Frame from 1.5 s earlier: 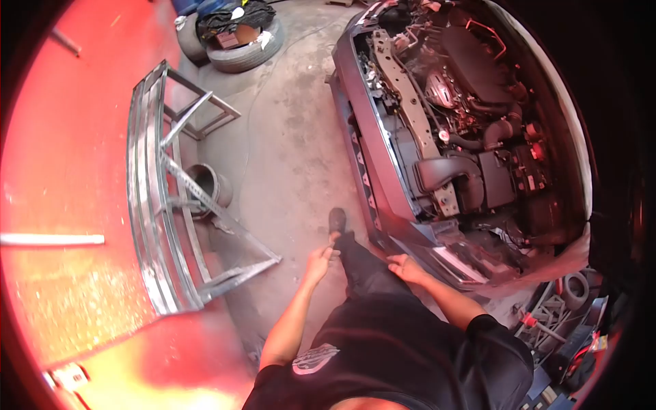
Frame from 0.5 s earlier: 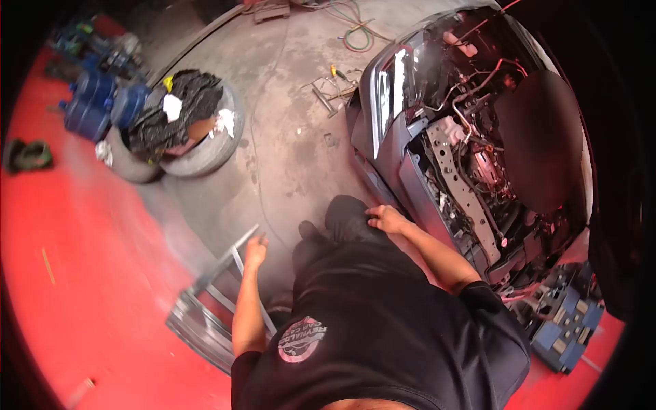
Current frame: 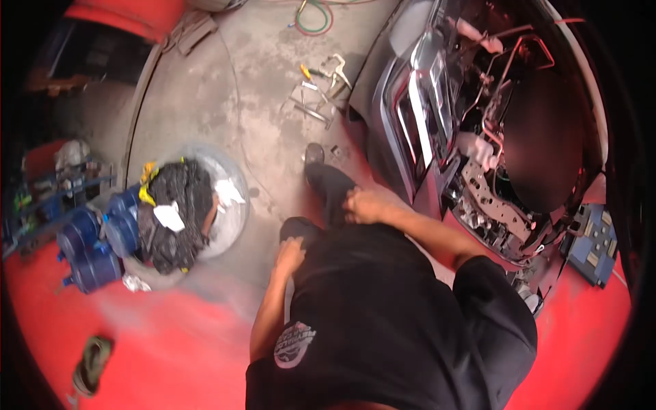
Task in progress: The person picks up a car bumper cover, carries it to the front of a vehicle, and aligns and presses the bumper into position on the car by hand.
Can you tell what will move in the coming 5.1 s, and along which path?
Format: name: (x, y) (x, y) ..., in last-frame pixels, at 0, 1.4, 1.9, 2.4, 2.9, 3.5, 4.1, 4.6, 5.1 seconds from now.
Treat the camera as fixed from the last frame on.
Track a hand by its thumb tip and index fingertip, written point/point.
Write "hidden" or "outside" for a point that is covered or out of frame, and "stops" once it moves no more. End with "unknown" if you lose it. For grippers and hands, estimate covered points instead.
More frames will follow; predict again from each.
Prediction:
dark gray car bumper cover: (384, 164) (384, 164) (379, 73) (378, 80) (372, 80) (372, 93) (376, 88) (378, 86) (381, 74)
left hand: (304, 251)/(302, 242) (343, 53)/(344, 52) (384, 38)/(392, 36) stops
right hand: (350, 218)/(349, 209) (362, 150)/(365, 159) (381, 136)/(392, 153) (380, 129)/(389, 153) (379, 126)/(388, 140) (388, 133)/(398, 146) (381, 125)/(389, 130) (379, 116)/(387, 120) (377, 116)/(389, 121)

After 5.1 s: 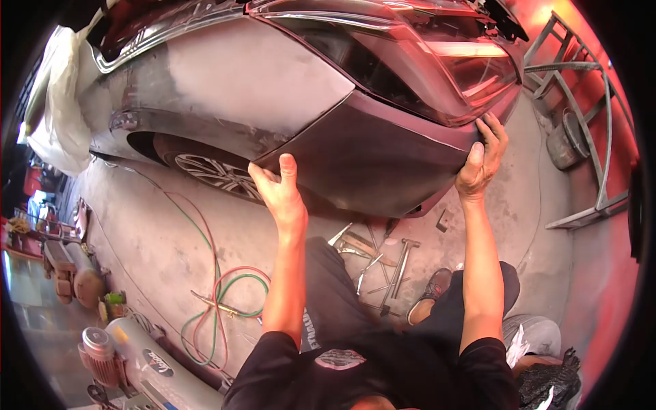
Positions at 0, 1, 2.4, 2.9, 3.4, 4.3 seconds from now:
left hand: (282, 156)/(271, 152) (234, 179)/(245, 151) (276, 158)/(275, 140) (275, 170)/(264, 159) (272, 174)/(271, 162) (251, 160)/(267, 158)
right hand: (476, 145)/(478, 120) (477, 145)/(482, 117) (475, 146)/(481, 122) (472, 147)/(481, 119) (452, 158)/(478, 121) (436, 165)/(473, 122)

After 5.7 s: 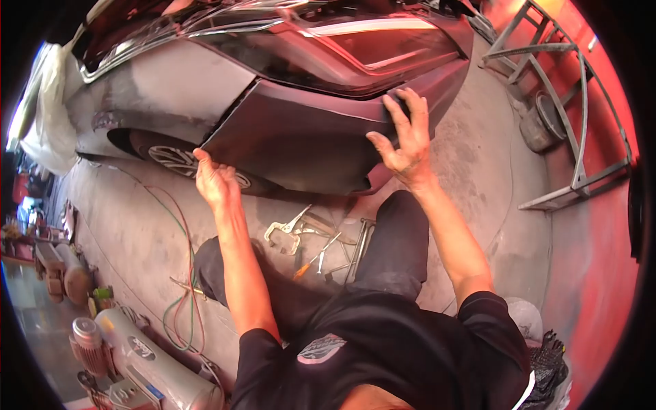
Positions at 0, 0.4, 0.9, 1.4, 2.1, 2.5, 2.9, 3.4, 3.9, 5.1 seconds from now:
dark gray car bumper cover: (323, 135) (327, 136) (339, 135) (328, 132) (323, 129) (324, 130) (320, 130) (308, 130) (304, 128) (281, 145)
left hand: (195, 151)/(211, 147) (196, 147)/(210, 157) (209, 147)/(213, 152) (208, 147)/(211, 152) (213, 146)/(213, 150) (212, 145)/(216, 147) (212, 147)/(216, 146) (213, 145)/(219, 147) (215, 145)/(219, 144) (208, 149)/(210, 140)
right hand: (370, 135)/(388, 98) (365, 141)/(392, 99) (363, 143)/(394, 99) (357, 139)/(388, 99) (357, 138)/(388, 99) (369, 138)/(389, 101) (370, 134)/(379, 100) (368, 136)/(376, 99) (367, 135)/(374, 97) (358, 131)/(362, 98)

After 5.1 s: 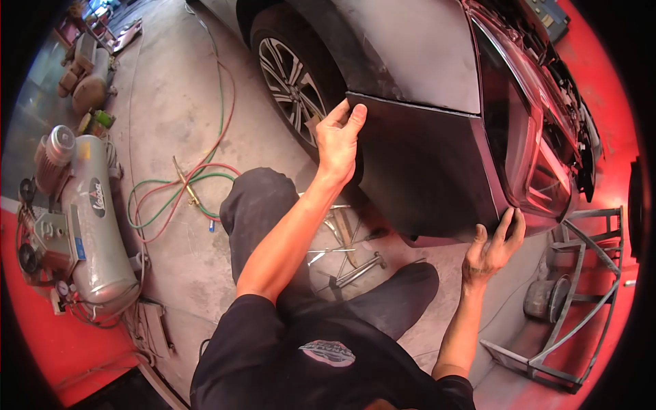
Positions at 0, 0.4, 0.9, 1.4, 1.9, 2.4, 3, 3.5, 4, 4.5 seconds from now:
dark gray car bumper cover: (430, 174) (429, 168) (430, 167) (435, 165) (443, 161) (466, 177) (474, 194) (471, 193) (473, 189) (465, 179)
left hand: (363, 106)/(364, 97) (360, 106)/(360, 96) (360, 99)/(365, 94) (377, 99)/(371, 96) (388, 100)/(362, 85) (411, 109)/(359, 66) (409, 105)/(356, 64) (411, 104)/(357, 62) (409, 105)/(361, 62) (421, 109)/(355, 60)

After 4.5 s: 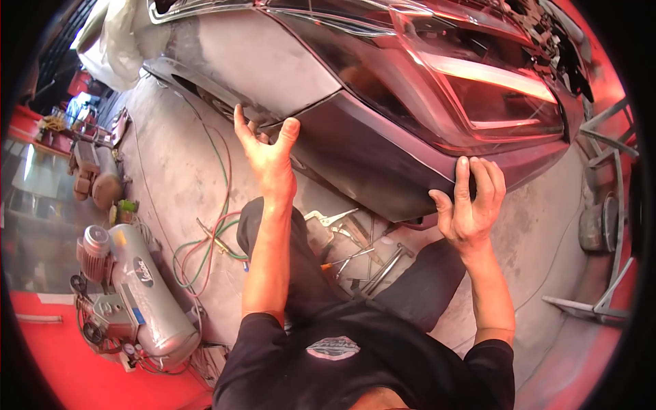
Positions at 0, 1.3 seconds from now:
dark gray car bumper cover: (379, 159) (333, 151)
right hand: (433, 189)/(463, 158) (372, 147)/(349, 97)

